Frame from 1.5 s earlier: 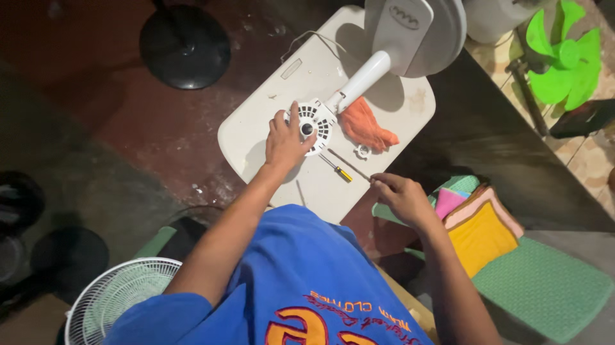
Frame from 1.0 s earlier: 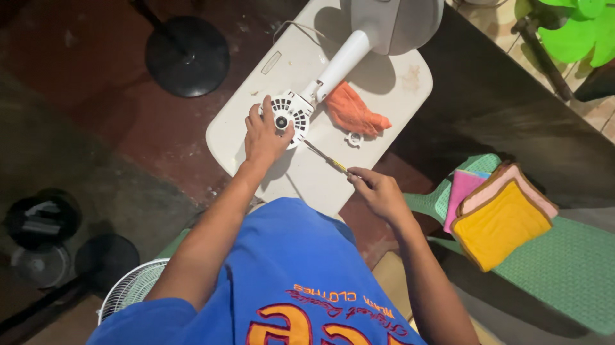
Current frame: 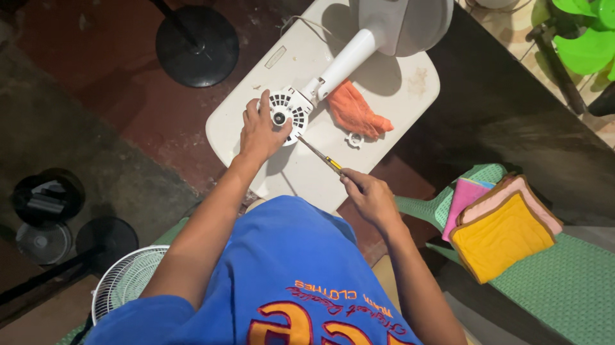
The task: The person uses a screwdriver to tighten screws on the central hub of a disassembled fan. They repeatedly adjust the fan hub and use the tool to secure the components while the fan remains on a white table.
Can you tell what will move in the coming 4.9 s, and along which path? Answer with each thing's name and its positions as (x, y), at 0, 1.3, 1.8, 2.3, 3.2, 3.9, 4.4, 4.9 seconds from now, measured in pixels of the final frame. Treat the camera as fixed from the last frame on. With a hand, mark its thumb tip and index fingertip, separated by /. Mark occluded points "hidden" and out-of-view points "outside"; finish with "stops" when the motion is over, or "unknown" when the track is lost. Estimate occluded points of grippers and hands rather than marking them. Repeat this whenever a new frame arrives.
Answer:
large screwdriver with black and orange handle: (339, 170) (329, 147) (321, 145) (338, 117) (336, 112) (337, 118) (344, 130) (341, 166)
left hand: (290, 124)/(266, 91) (291, 127)/(265, 95) (291, 128)/(266, 96) (291, 127)/(267, 97) (297, 144)/(271, 100) (297, 141)/(274, 111) stops
right hand: (345, 181)/(344, 172) (330, 149)/(335, 150) (328, 152)/(331, 151) (354, 108)/(338, 111) (352, 102)/(341, 105) (351, 117)/(344, 113) (363, 129)/(356, 122) (341, 166)/(334, 168)

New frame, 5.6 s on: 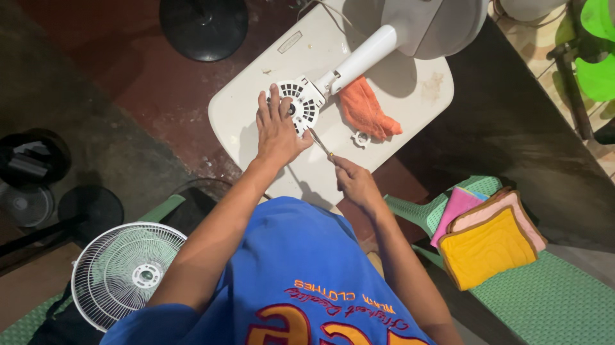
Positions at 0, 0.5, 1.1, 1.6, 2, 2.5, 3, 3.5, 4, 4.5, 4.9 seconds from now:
right hand: (338, 167)/(331, 157) (341, 172)/(336, 159) (344, 173)/(339, 154) (346, 173)/(339, 153) (344, 178)/(338, 156) (341, 179)/(335, 158) (333, 177)/(331, 158) (332, 176)/(329, 161) (333, 162)/(331, 160) (335, 157)/(339, 161) (335, 160)/(344, 162)

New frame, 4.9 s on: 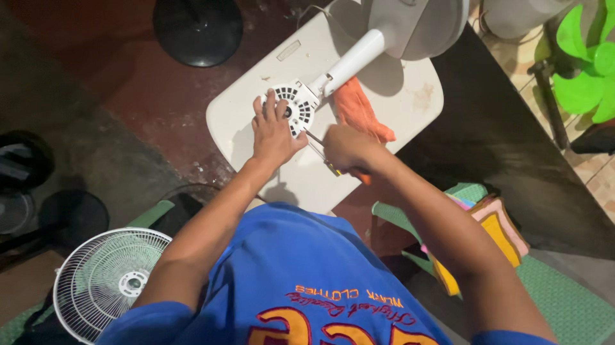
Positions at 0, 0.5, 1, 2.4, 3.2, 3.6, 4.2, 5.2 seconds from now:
large screwdriver with black and orange handle: (332, 151) (349, 175) (342, 173) hidden hidden hidden (346, 178) (346, 179)
left hand: (303, 136)/(283, 102) (303, 139)/(286, 105) (306, 137)/(286, 105) (303, 116)/(284, 89) (301, 118)/(283, 88) (305, 141)/(282, 85) (304, 130)/(286, 86) (304, 129)/(287, 88)
right hand: (334, 162)/(342, 164) (319, 149)/(312, 145) (316, 143)/(311, 138) (312, 137)/(315, 147) (317, 146)/(313, 148) (314, 141)/(312, 147) stops

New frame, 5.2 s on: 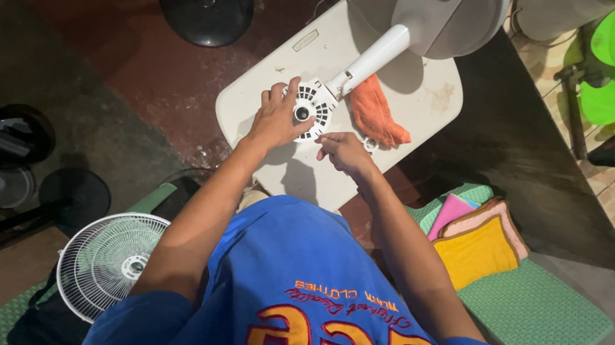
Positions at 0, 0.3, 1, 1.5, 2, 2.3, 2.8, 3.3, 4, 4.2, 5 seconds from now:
large screwdriver with black and orange handle: (352, 179) hidden hidden hidden hidden hidden hidden hidden (385, 165) (379, 141) (353, 161)
left hand: (311, 123)/(297, 78) (311, 124)/(296, 79) (314, 123)/(298, 82) (312, 122)/(297, 81) (313, 123)/(298, 83) (313, 121)/(297, 82) (312, 122)/(297, 83) (311, 120)/(295, 80) (312, 123)/(295, 81) (312, 125)/(295, 81) (280, 124)/(270, 120)
right hand: (323, 141)/(314, 142) (322, 143)/(317, 144) (323, 142)/(321, 151) (326, 142)/(319, 144) (324, 141)/(317, 145) (325, 143)/(317, 143) (326, 141)/(318, 143) (323, 142)/(317, 145) (334, 140)/(336, 142) (330, 134)/(332, 136) (347, 163)/(355, 159)

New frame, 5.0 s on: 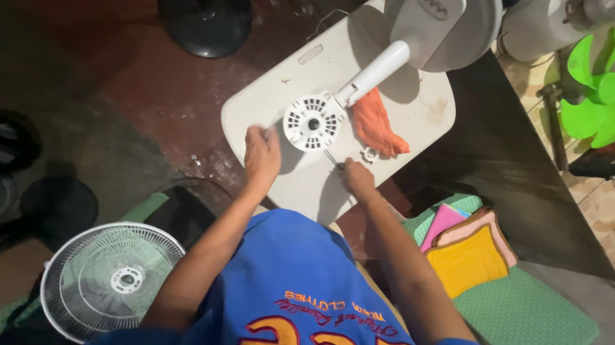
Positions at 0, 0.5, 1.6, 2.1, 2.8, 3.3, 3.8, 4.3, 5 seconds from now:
large screwdriver with black and orange handle: (346, 170) (336, 174) hidden hidden hidden (392, 157) (392, 117) (380, 100) (379, 109)
small screwdriver with yellow and black handle: (335, 163) (326, 173) (306, 136) (305, 134) (308, 136) (305, 145) (301, 149) (299, 148) hidden
left hand: (278, 133)/(267, 130) (324, 162)/(328, 165) (312, 152)/(313, 152) (308, 150)/(308, 150) (312, 149)/(310, 149) (309, 151)/(305, 150) (309, 157)/(305, 155) (308, 156)/(306, 150) (310, 157)/(310, 152)
right hand: (340, 171)/(348, 168) (331, 180)/(334, 175) (342, 127)/(337, 110) (340, 127)/(335, 112) (341, 128)/(338, 107) (348, 130)/(344, 118) (343, 128)/(340, 128) (339, 124)/(340, 125) (330, 135)/(335, 130)

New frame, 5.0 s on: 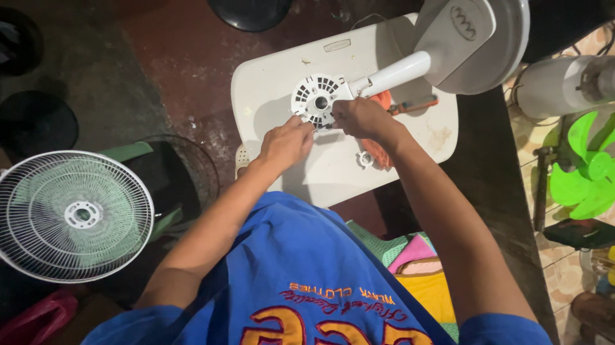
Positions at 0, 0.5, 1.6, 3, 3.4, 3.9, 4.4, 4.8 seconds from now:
large screwdriver with black and orange handle: (391, 111) (390, 108) (393, 113) (391, 98) (391, 97) (391, 96) (388, 92) (386, 94)
left hand: (309, 138)/(310, 134) (308, 137)/(307, 133) (308, 135)/(309, 134) (315, 123)/(295, 120) (321, 127)/(308, 127) stops

